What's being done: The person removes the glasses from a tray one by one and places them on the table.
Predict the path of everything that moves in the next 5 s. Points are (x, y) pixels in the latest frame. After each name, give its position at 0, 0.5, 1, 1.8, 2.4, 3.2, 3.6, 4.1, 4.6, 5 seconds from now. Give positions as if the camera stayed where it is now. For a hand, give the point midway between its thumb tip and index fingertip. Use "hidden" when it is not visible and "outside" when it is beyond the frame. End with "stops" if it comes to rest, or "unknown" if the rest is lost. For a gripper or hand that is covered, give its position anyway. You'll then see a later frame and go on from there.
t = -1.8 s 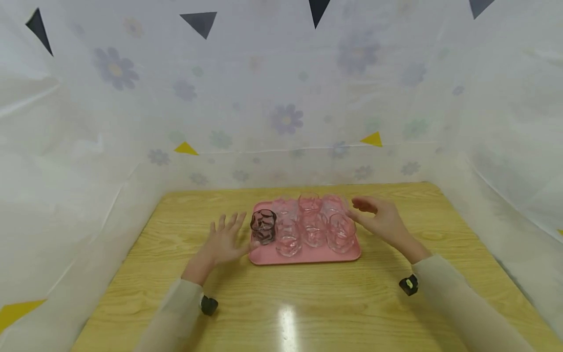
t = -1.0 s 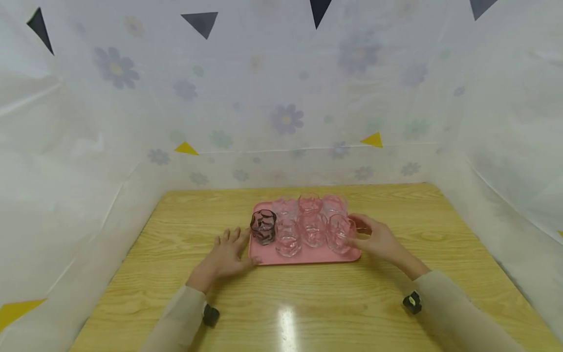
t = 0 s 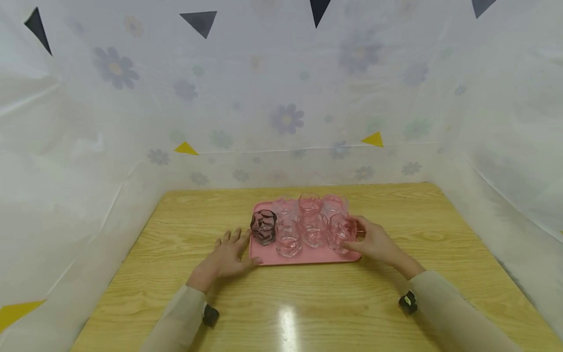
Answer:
pink-tinted glass cup: (342, 234) (342, 233) (353, 229) (393, 214) (420, 210) (441, 206) (443, 207) (444, 210) stops
right hand: (346, 231) (347, 232) (358, 226) (400, 211) (426, 208) (448, 204) (450, 206) (450, 210) (451, 209) (452, 198)

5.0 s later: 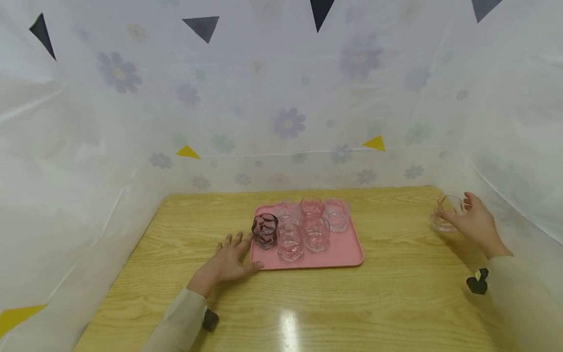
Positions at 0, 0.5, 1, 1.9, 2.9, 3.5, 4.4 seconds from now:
right hand: (456, 201) (423, 190) (389, 200) (357, 210) (345, 213) (341, 209) (341, 208)

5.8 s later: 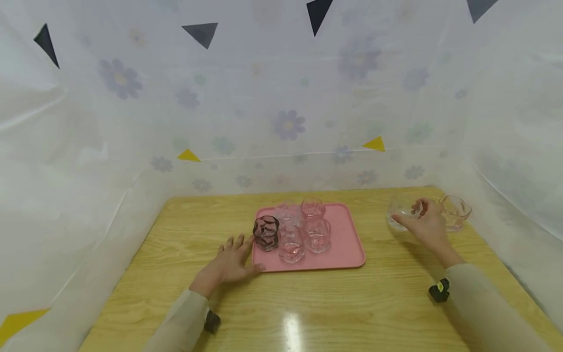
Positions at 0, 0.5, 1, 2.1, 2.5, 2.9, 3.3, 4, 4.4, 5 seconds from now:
clear glass cup: (402, 212) (413, 214) (419, 215) stops
right hand: (405, 210) (419, 209) (422, 210) (424, 204) (415, 197) (385, 201) (362, 208) (334, 224) (324, 230) (322, 231)

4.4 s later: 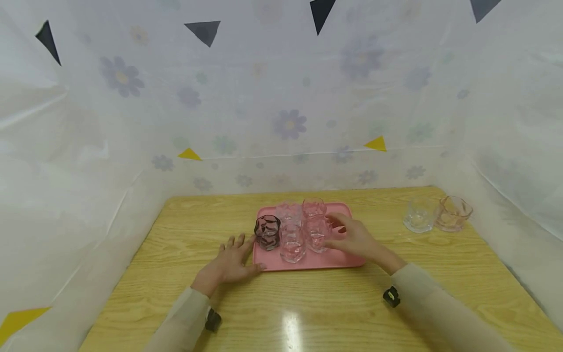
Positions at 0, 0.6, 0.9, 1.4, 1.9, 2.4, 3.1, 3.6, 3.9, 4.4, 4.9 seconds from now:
pink-tinted glass cup: (318, 235) (320, 235) (320, 235) (320, 235) (332, 231) (355, 224) (380, 218) (390, 217) stops
right hand: (326, 229) (323, 230) (322, 231) (320, 231) (333, 228) (359, 219) (384, 211) (394, 211) (394, 211) (391, 216) (391, 215)

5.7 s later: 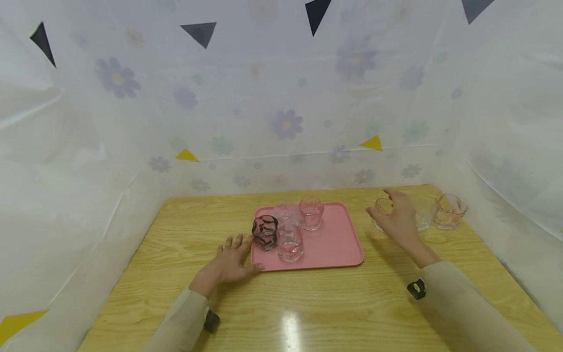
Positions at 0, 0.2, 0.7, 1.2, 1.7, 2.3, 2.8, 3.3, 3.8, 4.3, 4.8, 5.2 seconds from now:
pink-tinted glass cup: (311, 214) (311, 214) (311, 214) (311, 214) (312, 214) (312, 213) (313, 213) (313, 213) (319, 215) (333, 219) (352, 222) (374, 229)
right hand: (378, 199) (367, 199) (341, 202) (323, 209) (316, 210) (313, 209) (311, 211) (311, 212) (318, 213) (331, 217) (349, 221) (371, 227)

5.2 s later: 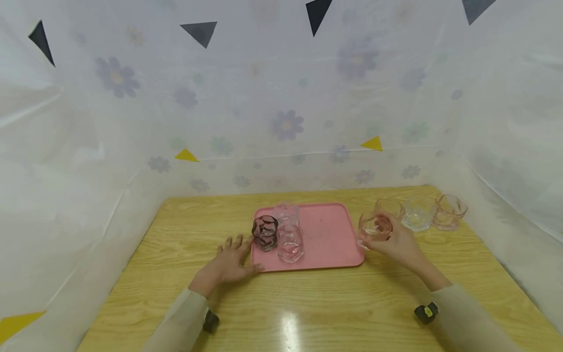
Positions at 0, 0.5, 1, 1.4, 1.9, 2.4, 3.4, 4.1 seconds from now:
pink-tinted glass cup: (374, 230) (400, 237) (426, 239) (448, 240) (461, 238) (465, 238) stops
right hand: (371, 228) (398, 234) (424, 234) (447, 232) (464, 232) (469, 232) (453, 213) (388, 213)

